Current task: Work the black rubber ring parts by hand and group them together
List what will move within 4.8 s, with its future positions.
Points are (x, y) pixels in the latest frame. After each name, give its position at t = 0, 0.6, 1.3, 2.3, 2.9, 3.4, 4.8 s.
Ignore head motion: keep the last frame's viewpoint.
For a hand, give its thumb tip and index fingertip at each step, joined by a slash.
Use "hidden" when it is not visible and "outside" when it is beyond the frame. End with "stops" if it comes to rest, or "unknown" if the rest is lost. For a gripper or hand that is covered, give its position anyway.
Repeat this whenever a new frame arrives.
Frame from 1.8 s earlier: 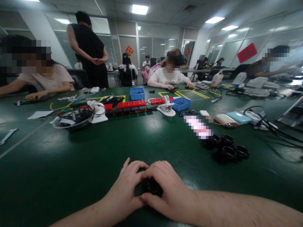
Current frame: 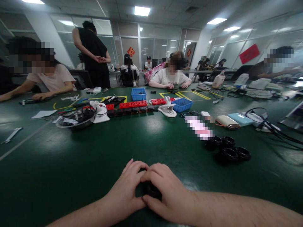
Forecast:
black rubber ring part: (150, 189) (150, 191) (149, 197) (149, 193) (150, 186) (149, 195) (151, 198)
left hand: (144, 196)/(154, 181) (152, 202)/(156, 179) (147, 199)/(155, 181) (147, 197)/(154, 179) (144, 195)/(151, 181) (151, 201)/(155, 183) (148, 205)/(154, 191)
right hand: (148, 198)/(140, 184) (147, 205)/(141, 183) (156, 207)/(137, 196) (157, 205)/(138, 192) (147, 195)/(144, 181) (151, 207)/(138, 200) (145, 208)/(140, 197)

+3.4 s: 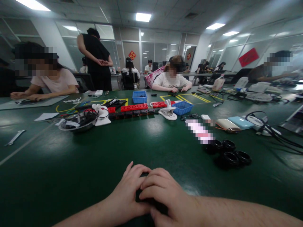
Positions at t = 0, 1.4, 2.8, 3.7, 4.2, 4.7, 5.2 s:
black rubber ring part: (151, 199) (152, 203) (153, 207) (152, 207) (153, 207) (152, 217) (151, 205)
left hand: (152, 205)/(156, 187) (149, 209)/(155, 195) (153, 220)/(161, 192) (151, 223)/(161, 187) (147, 214)/(159, 195) (152, 222)/(161, 185) (148, 212)/(154, 197)
right hand: (153, 211)/(140, 204) (146, 213)/(141, 201) (151, 223)/(141, 210) (147, 222)/(139, 202) (151, 214)/(141, 212) outside/(137, 223) (149, 213)/(142, 210)

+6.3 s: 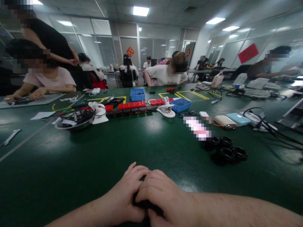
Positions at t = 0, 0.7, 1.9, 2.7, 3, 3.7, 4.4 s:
black rubber ring part: (148, 202) (148, 197) (147, 198) (147, 196) (146, 191) (147, 195) (146, 202)
left hand: (140, 212)/(155, 196) (149, 205)/(150, 184) (146, 208)/(150, 192) (150, 213)/(152, 181) (145, 205)/(151, 183) (148, 214)/(153, 179) (143, 213)/(154, 196)
right hand: (150, 213)/(139, 209) (138, 212)/(137, 188) (143, 211)/(138, 200) outside/(136, 189) (140, 204)/(137, 190) (140, 219)/(137, 185) (152, 215)/(135, 217)

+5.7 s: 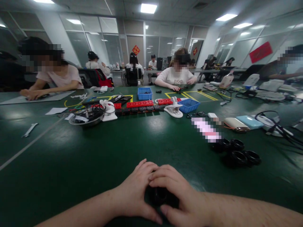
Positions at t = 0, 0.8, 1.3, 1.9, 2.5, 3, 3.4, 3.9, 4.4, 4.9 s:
left hand: (159, 217)/(166, 176) (151, 210)/(163, 192) (165, 208)/(161, 182) (153, 208)/(165, 193) (160, 203)/(161, 184) (152, 204)/(165, 184) (164, 201)/(162, 175) (153, 199)/(165, 185) (164, 213)/(163, 176) (156, 206)/(169, 182)
right hand: (164, 209)/(149, 187) (159, 206)/(152, 193) (160, 225)/(152, 180) (170, 212)/(152, 202) (155, 208)/(149, 186) (170, 215)/(151, 204) (153, 217)/(153, 173) (165, 207)/(150, 190) (154, 213)/(153, 180) (171, 210)/(151, 200)

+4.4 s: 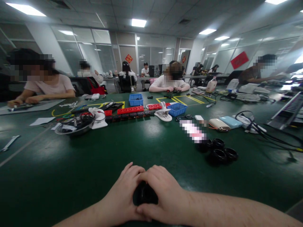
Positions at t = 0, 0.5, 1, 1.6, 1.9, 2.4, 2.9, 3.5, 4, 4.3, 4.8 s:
black rubber ring part: (145, 195) (144, 201) (145, 196) (146, 196) (145, 195) (145, 194) (145, 195) (144, 189) (145, 191) (145, 192) (145, 199)
left hand: (150, 217)/(150, 180) (142, 210)/(155, 185) (142, 204)/(147, 190) (149, 220)/(150, 180) (143, 206)/(148, 188) (150, 217)/(149, 181) (139, 203)/(148, 190) (145, 200)/(147, 181) (149, 210)/(149, 178) (143, 202)/(148, 185) (145, 213)/(155, 182)
right hand: (137, 217)/(138, 184) (151, 210)/(131, 202) (144, 206)/(133, 194) (137, 216)/(134, 186) (142, 206)/(133, 190) (141, 211)/(134, 185) (147, 204)/(133, 191) (143, 201)/(135, 181) (139, 211)/(136, 178) (144, 201)/(134, 187) (150, 212)/(132, 202)

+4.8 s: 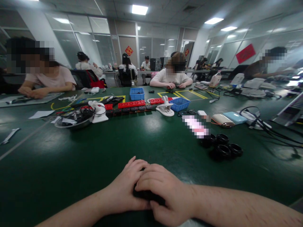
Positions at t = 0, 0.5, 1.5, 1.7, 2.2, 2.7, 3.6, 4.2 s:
black rubber ring part: (149, 193) (148, 187) (148, 191) (148, 195) (148, 190) (150, 196) (148, 196) (150, 189)
left hand: (148, 206)/(158, 176) (151, 197)/(150, 180) (146, 201)/(151, 184) (140, 201)/(153, 191) (150, 204)/(150, 182) (149, 207)/(155, 179) (146, 198)/(153, 189) (154, 218)/(156, 175)
right hand: (155, 207)/(136, 196) (145, 198)/(139, 184) (147, 202)/(138, 189) (153, 207)/(137, 202) (142, 206)/(136, 184) (149, 211)/(136, 194) (152, 203)/(137, 203) (140, 209)/(144, 182)

